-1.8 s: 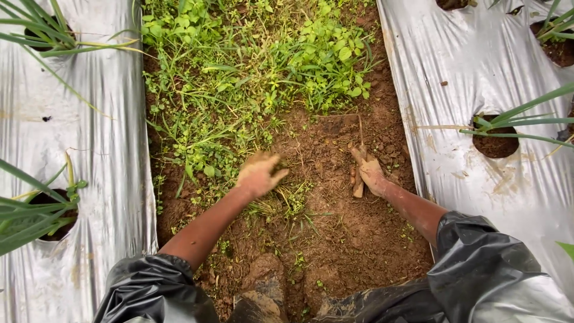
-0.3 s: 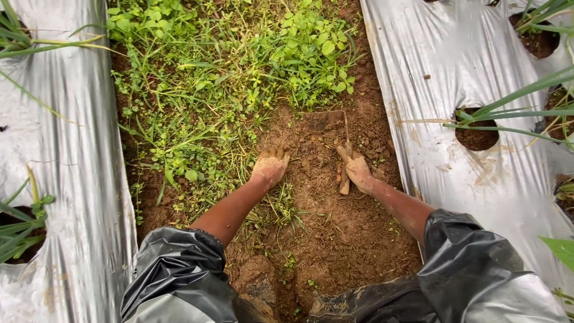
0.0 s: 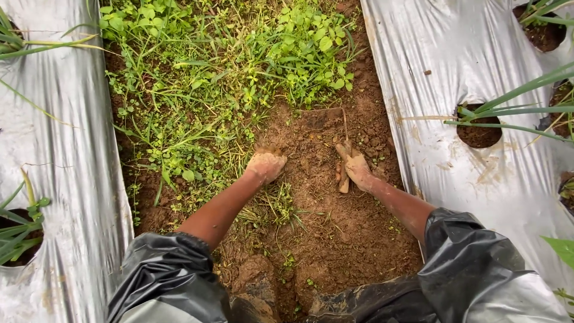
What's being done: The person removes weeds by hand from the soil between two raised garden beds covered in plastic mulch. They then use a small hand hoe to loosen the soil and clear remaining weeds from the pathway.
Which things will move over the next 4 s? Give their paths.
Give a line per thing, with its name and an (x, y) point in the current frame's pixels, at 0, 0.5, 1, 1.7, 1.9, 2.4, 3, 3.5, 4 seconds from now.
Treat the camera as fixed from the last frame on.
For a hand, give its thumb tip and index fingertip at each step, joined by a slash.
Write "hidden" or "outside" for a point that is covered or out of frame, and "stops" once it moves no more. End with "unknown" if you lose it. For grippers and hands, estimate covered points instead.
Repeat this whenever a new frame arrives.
small hand hoe: (343, 144) (343, 144) (340, 134) (340, 134) (343, 130) (340, 128) (290, 130) (282, 113) (268, 134)
pile of uprooted weeds: (274, 208) (271, 209) (276, 205) (234, 209) (214, 209) (260, 207) (272, 213) stops
left hand: (280, 164)/(281, 158) (270, 214)/(269, 196) (258, 222)/(290, 182) (229, 231)/(230, 199) (210, 239)/(204, 207) (259, 229)/(249, 196) (292, 245)/(272, 211) (287, 239)/(270, 205) (286, 239)/(271, 205)
right hand: (336, 145)/(336, 153) (336, 146)/(338, 151) (304, 145)/(311, 136) (335, 140)/(349, 129) (330, 153)/(347, 146) (342, 137)/(339, 146) (295, 130)/(296, 147) (281, 116)/(277, 132) (269, 131)/(272, 149)

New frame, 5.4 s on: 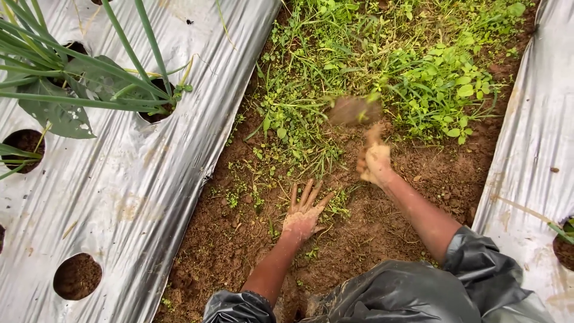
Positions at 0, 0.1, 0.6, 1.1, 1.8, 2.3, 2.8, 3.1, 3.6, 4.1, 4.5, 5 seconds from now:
small hand hoe: (370, 128) (360, 133) (368, 133) (360, 153) (350, 182) (367, 163) (359, 155) (342, 180) (361, 130) (332, 137) (324, 159) (339, 187)
left hand: (324, 229)/(333, 193) (324, 228)/(333, 192) (323, 229)/(333, 193) (324, 228)/(334, 193) (325, 231)/(328, 198) (322, 229)/(325, 202) (323, 231)/(327, 202) (323, 230)/(328, 205) (319, 224)/(327, 207) (314, 220)/(332, 202) (315, 217)/(333, 199) (318, 220)/(333, 194)
right hand: (376, 127)/(361, 141) (364, 135)/(359, 148) (370, 131)/(365, 147) (359, 162)/(355, 173) (357, 188)/(355, 204) (375, 161)/(365, 180) (359, 157)/(358, 170) (347, 183)/(344, 197) (360, 144)/(351, 161) (341, 150)/(343, 164) (331, 172)/(335, 183) (345, 203)/(348, 217)

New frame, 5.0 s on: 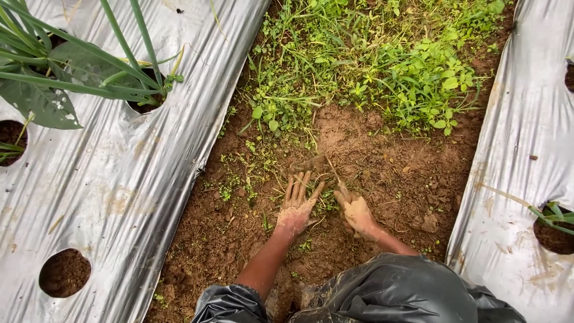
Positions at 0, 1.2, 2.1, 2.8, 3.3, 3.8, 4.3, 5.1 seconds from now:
small hand hoe: (330, 175) (280, 105) (283, 146) (310, 161) (283, 133) (295, 138) (311, 154) (286, 164)
left hand: (311, 207)/(325, 180) (315, 220)/(320, 185) (314, 215)/(319, 186) (311, 201)/(324, 183) (318, 222)/(321, 186) stops
right hand: (336, 190)/(339, 204) (296, 123)/(299, 141) (295, 156)/(304, 161) (323, 183)/(329, 186) (298, 154)/(306, 159) (305, 156)/(312, 161) (334, 174)/(340, 177) (311, 172)/(315, 173)

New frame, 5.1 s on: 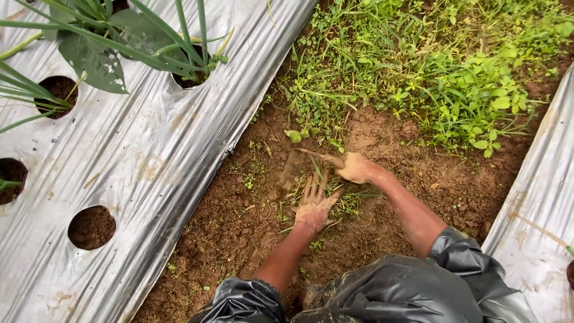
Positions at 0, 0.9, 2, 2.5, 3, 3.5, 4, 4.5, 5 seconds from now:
small hand hoe: (312, 161) (394, 142) (416, 152) stops
small weed sprigs: (256, 153) (256, 153) (256, 147) (262, 151) (331, 183) hidden hidden hidden hidden
small weed tuft: (261, 108) (261, 108) (261, 108) (261, 108) (261, 108) (261, 108) (261, 108) (267, 103) (344, 185)
left hand: (334, 225)/(343, 190) (335, 226)/(345, 189) (255, 147)/(253, 162) (267, 156)/(265, 163) (328, 188)/(320, 189) (320, 155)/(303, 167) (262, 90)/(274, 105) (264, 101)/(273, 107) (347, 188)/(333, 187)
right hand: (337, 173)/(340, 175) (389, 166)/(388, 168) (401, 163)/(409, 170) stops

